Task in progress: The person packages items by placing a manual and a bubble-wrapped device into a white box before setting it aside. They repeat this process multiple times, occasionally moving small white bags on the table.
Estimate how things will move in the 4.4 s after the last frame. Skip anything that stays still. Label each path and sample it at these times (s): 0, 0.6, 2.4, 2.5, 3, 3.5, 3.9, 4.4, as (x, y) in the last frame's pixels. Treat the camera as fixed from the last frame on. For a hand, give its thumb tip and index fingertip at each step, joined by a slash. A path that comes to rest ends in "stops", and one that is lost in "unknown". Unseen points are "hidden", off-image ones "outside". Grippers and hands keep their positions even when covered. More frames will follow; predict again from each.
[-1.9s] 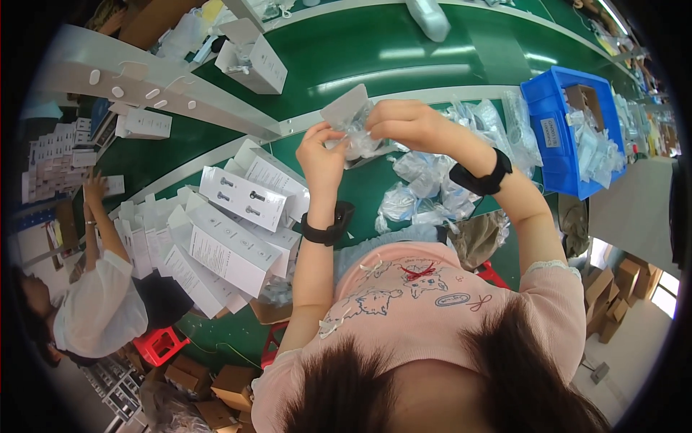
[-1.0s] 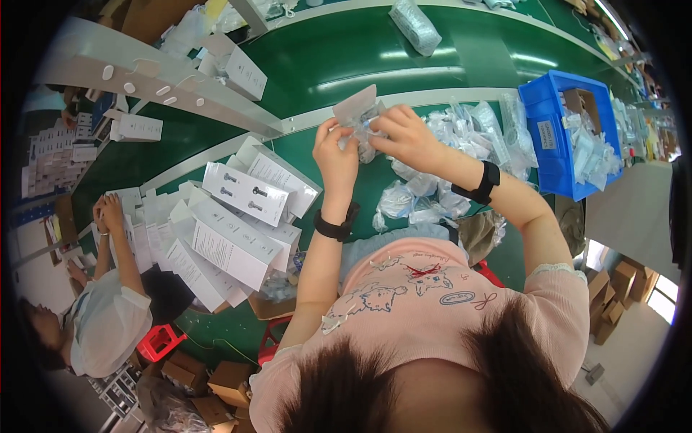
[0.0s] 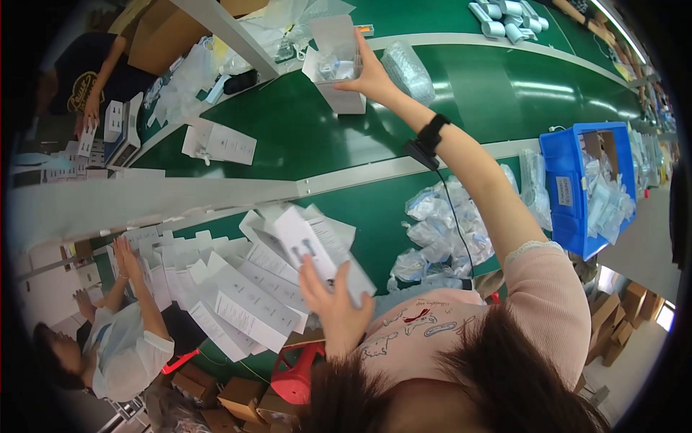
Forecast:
white product box: (336, 67) (293, 168) stops
white product box: (321, 254) (369, 195) (391, 200) (393, 200) (385, 197) stops
bubble-wrapped device: (409, 73) (389, 83) (392, 208) (394, 209) hidden hidden hidden hidden
small white accessory bag: (336, 68) (321, 78) hidden hidden hidden hidden hidden hidden
small white accessory bag: hidden hidden (419, 203) (423, 202) (395, 213) (393, 210) stops
left hand: (364, 297)/(350, 267) (406, 241)/(400, 208) (395, 220)/(369, 205) (395, 214)/(378, 198) (370, 196)/(367, 197) (376, 209)/(375, 201) (368, 199)/(361, 195) (372, 198)/(365, 194)
right hand: (340, 90)/(359, 30) (376, 75)/(382, 41) (425, 197)/(419, 183) (430, 200)/(422, 188) (413, 199)/(409, 195) (411, 205)/(400, 205) (406, 223)/(401, 218) (395, 223)/(390, 207)

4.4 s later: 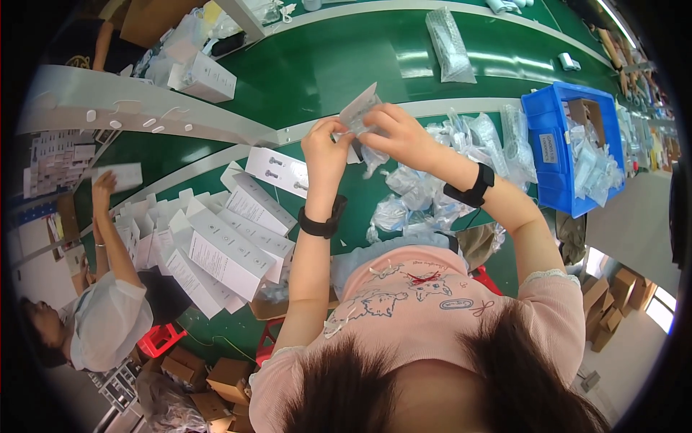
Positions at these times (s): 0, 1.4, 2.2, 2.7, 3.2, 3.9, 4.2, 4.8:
white product box: (361, 117) (337, 12) (230, 58) stops
white product box: (278, 171) (330, 186) (329, 158) (352, 133) (349, 139) (355, 145) (343, 137) (331, 147)
bubble-wrapped device: (451, 47) (451, 47) (390, 47) (393, 84) (358, 144) (358, 147) hidden hidden
small white accessory bag: (370, 146) (347, 19) (313, 24) hidden hidden hidden hidden hidden
small white accessory bag: hidden hidden hidden hidden hidden (406, 110) (346, 152) (351, 137)
left hand: (349, 133)/(342, 130) (328, 185)/(290, 177) (347, 160)/(324, 139) (368, 159)/(338, 139) (362, 174)/(332, 161) (342, 151)/(333, 152) (331, 148)/(323, 147) (306, 174)/(284, 163)
right hand: (372, 157)/(367, 139) (346, 35)/(348, 9) (391, 40)/(400, 22) (402, 80)/(425, 71) (417, 135)/(421, 112) (415, 129)/(419, 116) (370, 162)/(358, 157) (367, 182)/(352, 159)

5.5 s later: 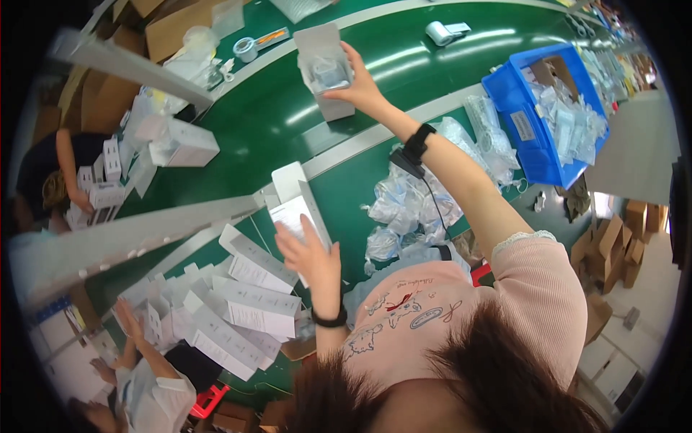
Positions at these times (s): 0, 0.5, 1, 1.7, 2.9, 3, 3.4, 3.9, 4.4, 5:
white product box: (327, 74) (296, 142) stops
white product box: (298, 212) (322, 225) (312, 228) (348, 219) (325, 188) (329, 187) (326, 188) (316, 186) (335, 182) (348, 40)
white product box: hidden hidden hidden hidden hidden hidden hidden (252, 314) (252, 314) (309, 239)
bubble-wrapped device: (490, 132) (481, 127) (494, 118) (364, 161) (331, 185) (335, 184) (328, 187) hidden hidden hidden
small white accessory bag: (329, 73) (299, 87) (299, 87) hidden hidden hidden hidden hidden hidden hidden
small white accessory bag: hidden hidden hidden hidden (491, 160) (492, 163) (479, 146) (328, 203) (338, 188) (360, 34)
left hand: (333, 251)/(300, 222) (305, 212)/(272, 206) (324, 198)/(285, 176) (357, 212)/(318, 206) (344, 211)/(308, 202) (341, 205)/(309, 193) (315, 200)/(310, 200) (311, 194)/(307, 196) (266, 262)/(230, 255) (337, 259)/(298, 234)
right hand: (323, 99)/(340, 44) (478, 108)/(489, 93) (493, 94)/(504, 68) (391, 124)/(422, 106) (501, 166)/(506, 156) (499, 168)/(504, 159) (492, 149)/(496, 140) (345, 214)/(329, 210) (353, 199)/(337, 154) (355, 47)/(376, 13)

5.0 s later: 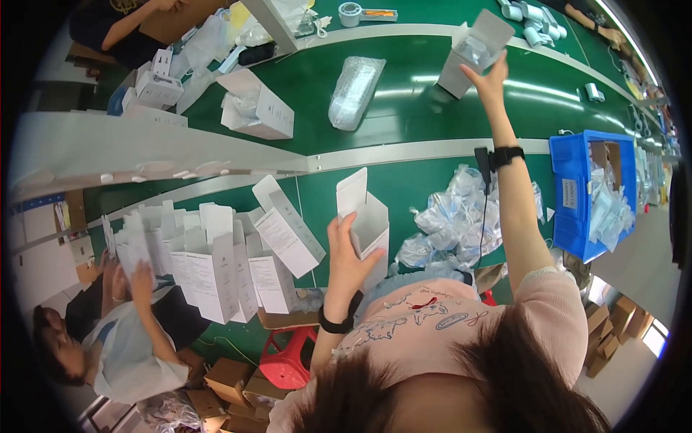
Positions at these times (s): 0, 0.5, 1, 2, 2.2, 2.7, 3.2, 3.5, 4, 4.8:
white product box: (474, 56) (278, 109) stops
white product box: (364, 225) (361, 216) (408, 228) (391, 188) (404, 186) (408, 186) (398, 183) (400, 187) (430, 83) (399, 50)
white product box: hidden hidden hidden hidden hidden hidden (302, 245) (302, 245) (351, 237) (409, 166)
bubble-wrapped device: (356, 93) (342, 97) (439, 151) (382, 185) (397, 183) (406, 182) hidden hidden hidden hidden
bubble-wrapped device: hidden hidden hidden hidden hidden hidden (498, 100) (498, 100) (498, 100) (472, 90)
small white accessory bag: hidden hidden hidden (530, 198) (530, 199) (498, 183) (394, 201) (393, 191) (423, 89) (384, 46)
left hand: (379, 253)/(353, 216) (374, 239)/(347, 210) (415, 217)/(376, 189) (397, 208)/(363, 190) (400, 205)/(370, 182) (403, 194)/(400, 184) (383, 183)/(376, 178) (348, 193)/(321, 179) (361, 258)/(330, 208) (425, 194)/(403, 166)
right hand: (467, 62)/(499, 43) (338, 86)/(359, 65) (470, 133)/(493, 117) (532, 181)/(544, 165) (528, 192)/(536, 176) (511, 172)/(519, 155) (411, 204)/(408, 199) (407, 212)/(401, 188) (421, 104)/(443, 55) (473, 77)/(481, 56)

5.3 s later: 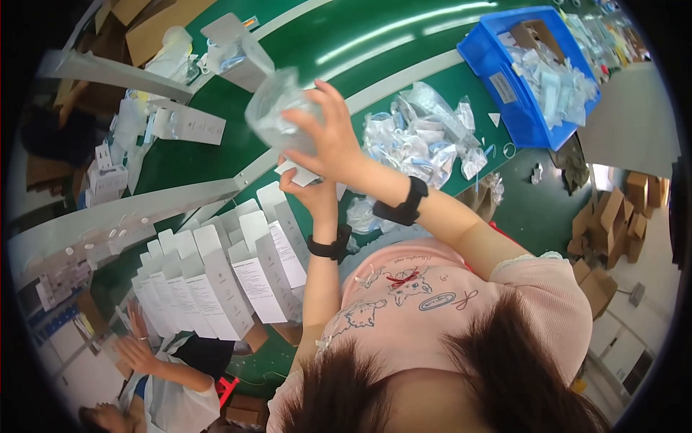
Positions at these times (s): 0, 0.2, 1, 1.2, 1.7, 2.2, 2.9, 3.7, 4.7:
white product box: (306, 168) (301, 158) (293, 157) (293, 151) (285, 160) (266, 42) (171, 126) stops
white product box: hidden hidden hidden hidden (274, 255) (292, 218) (291, 193) (291, 139) (297, 173)
bubble-wrapped device: (283, 114) (299, 158) (293, 154) hidden hidden hidden hidden hidden hidden
bubble-wrapped device: (438, 110) (438, 110) (438, 110) (438, 110) (438, 110) (438, 110) (438, 110) (419, 76) (296, 167)
small white accessory bag: (465, 115) (465, 115) (391, 97) (309, 173) (296, 161) (284, 42) hidden hidden hidden
left hand: (336, 162)/(295, 167) (328, 169)/(283, 177) (299, 169)/(288, 166) (291, 163)/(283, 163) (288, 181)/(269, 173) (306, 208)/(292, 195) (297, 198)/(270, 178) (323, 154)/(275, 149) (320, 184)/(273, 182)
right hand: (298, 139)/(302, 103) (383, 120)/(379, 97) (418, 96)/(417, 87) (336, 144)/(319, 143) (330, 176)/(301, 160) (286, 63)/(292, 9) (452, 115)/(451, 95) (446, 62)/(445, 35) (468, 153)/(480, 145)

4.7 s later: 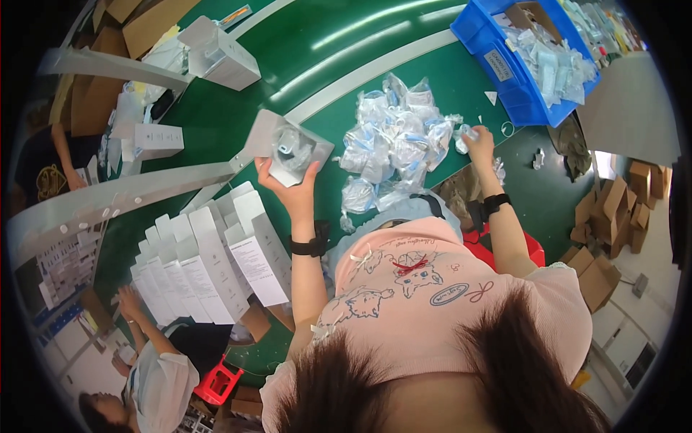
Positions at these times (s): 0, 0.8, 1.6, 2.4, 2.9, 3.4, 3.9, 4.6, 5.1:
white product box: (290, 149) (285, 148) (285, 149) (251, 113) (206, 104) (247, 126) (262, 113) (198, 92) (196, 98)
small white accessory bag: (466, 137) (288, 162) (291, 160) (255, 118) (204, 103) hidden hidden hidden hidden
light blue strap: hidden (274, 141) (295, 151) (316, 110) (346, 72) hidden hidden hidden hidden
pile of small white bags: (395, 141) (395, 141) (395, 141) (395, 141) (395, 141) (395, 141) (395, 141) (388, 140) (403, 116)
left hand: (314, 162)/(267, 160) (277, 162)/(274, 162) (273, 158)/(269, 161) (224, 121)/(224, 125) (195, 109)/(183, 113) (278, 174)/(235, 172) (277, 126)/(276, 82) (214, 94)/(176, 110) (388, 183)/(366, 154)
right hand: (466, 133)/(478, 125) (310, 159)/(299, 158) (329, 180)/(312, 170) (321, 97)/(306, 77) (355, 88)/(357, 80) (514, 62)/(521, 45) (407, 163)/(395, 144) (402, 199)/(386, 172) (406, 186)/(384, 170)

